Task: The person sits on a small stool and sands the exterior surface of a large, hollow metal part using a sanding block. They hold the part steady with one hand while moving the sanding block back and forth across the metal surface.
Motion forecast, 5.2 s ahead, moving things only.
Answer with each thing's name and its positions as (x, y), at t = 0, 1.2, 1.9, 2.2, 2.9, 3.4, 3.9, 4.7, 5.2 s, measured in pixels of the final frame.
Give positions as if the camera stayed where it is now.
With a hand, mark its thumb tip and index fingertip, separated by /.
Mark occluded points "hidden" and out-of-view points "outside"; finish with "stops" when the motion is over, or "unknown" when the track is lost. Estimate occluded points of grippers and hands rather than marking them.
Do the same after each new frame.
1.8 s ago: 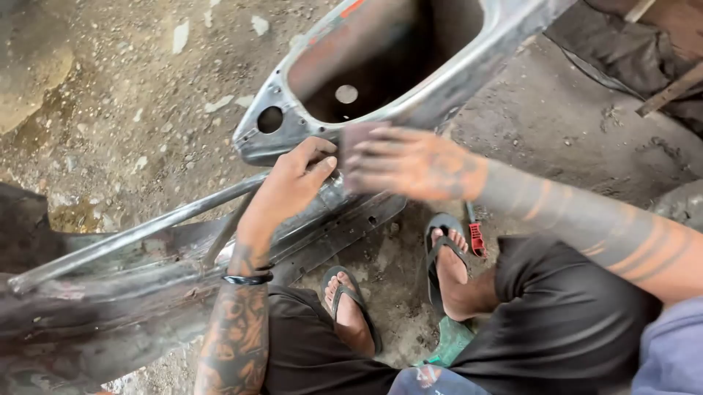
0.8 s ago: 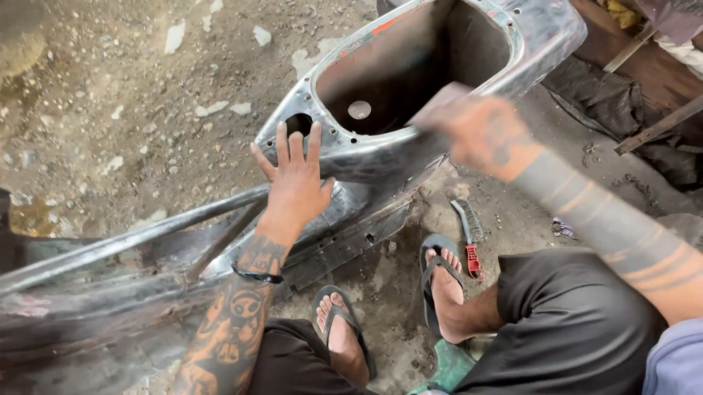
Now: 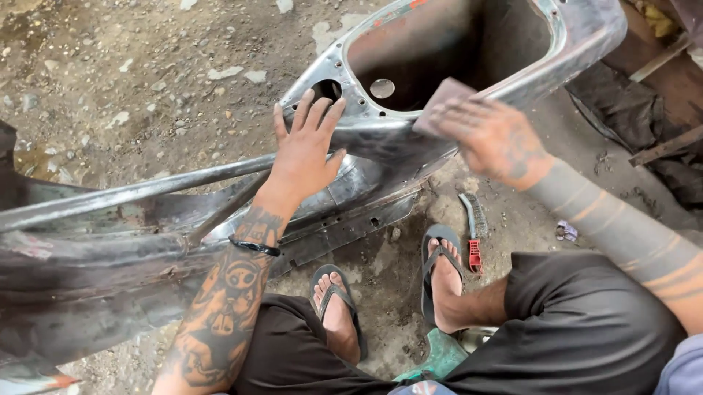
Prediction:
bare metal scooter frame: (368, 143) (368, 143) (368, 143) (368, 143) (366, 144) (344, 154) (344, 144) (358, 142) (396, 151)
gray sanding block with maroon sandpaper: (447, 108) (452, 101) (566, 45) (522, 46) (507, 67) (437, 66) (468, 76) (468, 138) (502, 105)
left hand: (340, 152)/(340, 101) (343, 145)/(342, 97) (345, 143)/(341, 98) (344, 144)/(336, 97) (297, 184)/(284, 128) outside outside outside (63, 128)/(72, 135)
right hand: (459, 135)/(435, 116) (469, 131)/(443, 108) (576, 58)/(540, 45) (541, 82)/(508, 56) (519, 84)/(494, 51) (457, 74)/(427, 54) (479, 81)/(469, 76) (483, 154)/(471, 135) (559, 129)/(566, 109)

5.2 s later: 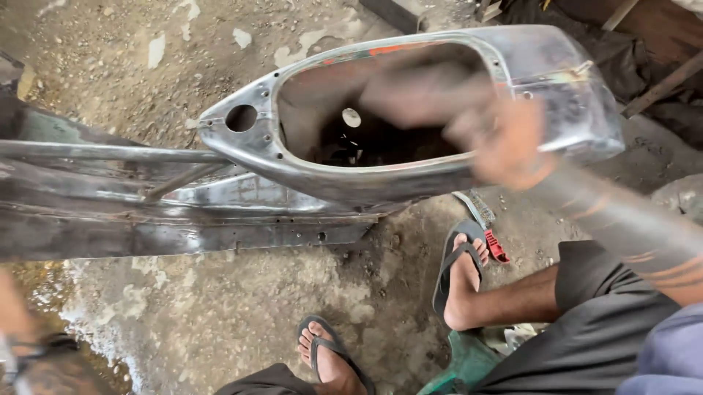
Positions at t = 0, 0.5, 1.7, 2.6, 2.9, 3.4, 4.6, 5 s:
bare metal scooter frame: (330, 176) (281, 180) (316, 240) (350, 285) (337, 294) (324, 287) (268, 292) (247, 319)
gray sanding block with maroon sandpaper: (423, 97) (532, 92) (607, 269) (589, 352) (606, 314) (535, 238) (458, 267) (422, 294)
left hand: outside/(2, 257) (181, 220)/(153, 234) (184, 250)/(126, 242) (250, 356)/(212, 347) outside/(299, 389) outside/(353, 372) outside outside/(212, 390)
right hand: (489, 106)/(489, 84) (556, 94)/(538, 92) (620, 292)/(594, 269) (604, 374)/(576, 359) (629, 337)/(637, 315) (557, 259)/(539, 246) (446, 311)/(464, 288) (428, 316)/(451, 296)

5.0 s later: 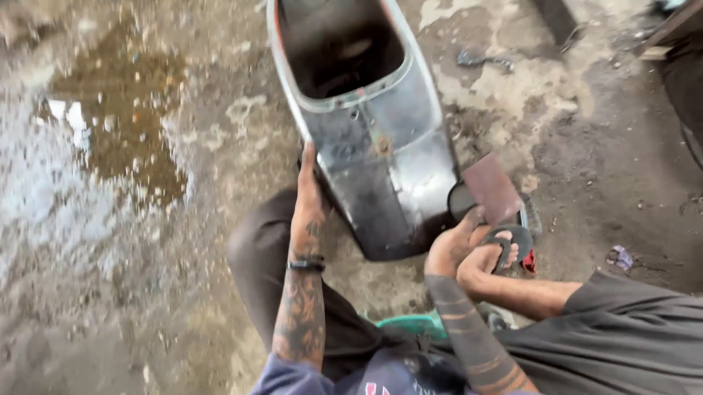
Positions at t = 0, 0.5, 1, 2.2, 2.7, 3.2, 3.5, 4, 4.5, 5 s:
bare metal scooter frame: (362, 110) (383, 127) (380, 111) stops
gray sanding block with maroon sandpaper: (484, 193) (493, 194) (454, 247) (524, 118) (397, 104) (396, 118) (399, 120) (401, 123) (405, 121) (392, 130)
left hand: (314, 128)/(315, 132) (333, 147)/(331, 145) (405, 260)/(404, 206) (327, 163)/(332, 129) (340, 155)/(344, 111) (381, 141)/(377, 123) (384, 138)/(380, 122) (388, 144)/(382, 120) (390, 142)/(380, 119) (380, 154)/(371, 133)
right hand: (485, 202)/(499, 216) (500, 196)/(514, 209) (466, 263)/(480, 250) (523, 140)/(515, 107) (421, 120)/(396, 116) (411, 142)/(384, 100) (426, 142)/(418, 131) (427, 140)/(402, 121) (431, 138)/(411, 126) (420, 141)/(392, 127)

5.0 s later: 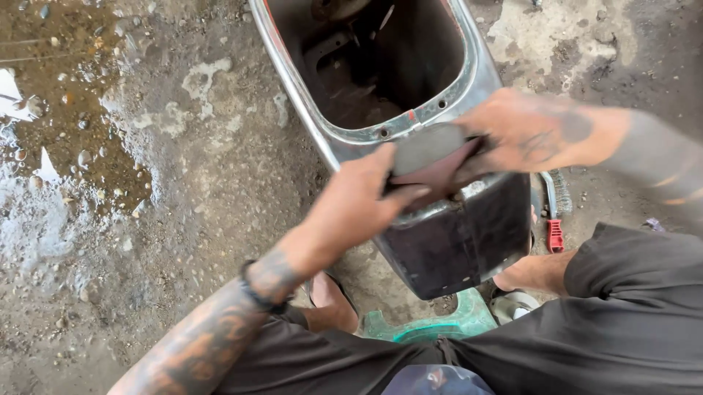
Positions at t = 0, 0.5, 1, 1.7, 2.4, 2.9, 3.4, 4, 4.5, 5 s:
gray sanding block with maroon sandpaper: (433, 160) (402, 170) (454, 149) (406, 78) (430, 87) (458, 93) (467, 98) (441, 110) (444, 140) (404, 166)
left hand: (417, 192)/(399, 162) (386, 196)/(374, 164) (429, 179)/(417, 143) (412, 141)/(400, 114) (407, 128)/(375, 60) (437, 136)/(427, 114) (445, 138)/(437, 117) (429, 155)/(426, 112) (423, 175)/(424, 140) (387, 198)/(387, 158)
right hand: (476, 176)/(434, 158) (444, 191)/(420, 167) (493, 175)/(465, 145) (427, 187)/(401, 82) (460, 113)/(461, 33) (484, 68)/(476, 29) (496, 72)/(465, 45) (458, 152)/(445, 131) (473, 173)/(465, 149) (440, 186)/(428, 174)

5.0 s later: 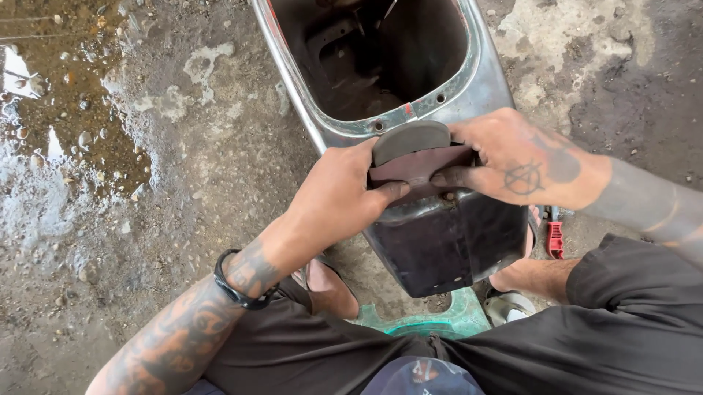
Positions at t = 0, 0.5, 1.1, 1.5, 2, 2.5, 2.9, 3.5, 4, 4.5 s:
gray sanding block with maroon sandpaper: (417, 159) (489, 152) (474, 138) (413, 162) (441, 146) (440, 142) (440, 131) (438, 141) (435, 121) (438, 99)
left hand: (398, 192)/(400, 150) (455, 181)/(444, 157) (444, 171)/(432, 146) (396, 192)/(386, 166) (418, 173)/(414, 140) (418, 171)/(417, 133) (417, 161)/(406, 135) (415, 167)/(414, 137) (416, 155)/(410, 125) (416, 129)/(406, 102)
right hand: (455, 181)/(443, 168) (521, 169)/(496, 159) (502, 166)/(494, 141) (455, 182)/(430, 163) (476, 165)/(448, 149) (485, 162)/(474, 156) (481, 154)/(462, 144) (486, 155)/(462, 149) (474, 149)/(458, 140) (487, 123)/(460, 101)

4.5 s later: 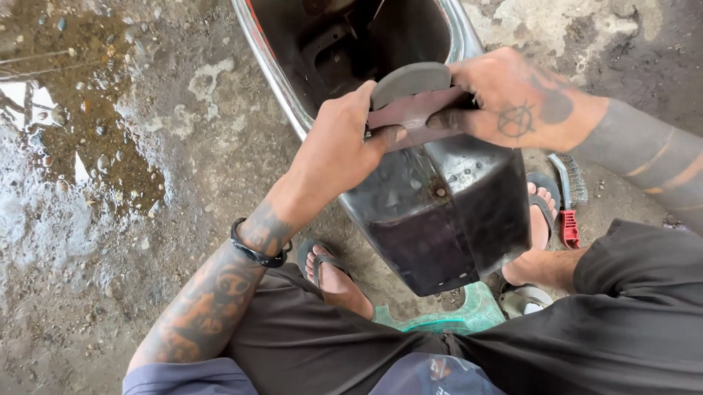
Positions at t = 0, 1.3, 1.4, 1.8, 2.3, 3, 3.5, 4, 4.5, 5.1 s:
gray sanding block with maroon sandpaper: (415, 104) (410, 121) (409, 123) (412, 123) (408, 116) (395, 116) (411, 125) (436, 123) (429, 133) (447, 126)
left hand: (396, 135)/(385, 110) (404, 148)/(389, 124) (406, 146)/(389, 127) (406, 149)/(381, 132) (400, 144)/(371, 110) (394, 142)/(361, 112) (411, 148)/(385, 128) (425, 157)/(399, 135) (414, 162)/(393, 145) (423, 158)/(402, 135)
right hand: (464, 124)/(437, 104) (420, 146)/(436, 128) (418, 143)/(441, 129) (411, 139)/(445, 127) (590, 109)/(620, 55) outside (442, 136)/(453, 115) (453, 153)/(450, 122) (454, 161)/(448, 133) (465, 157)/(457, 139)

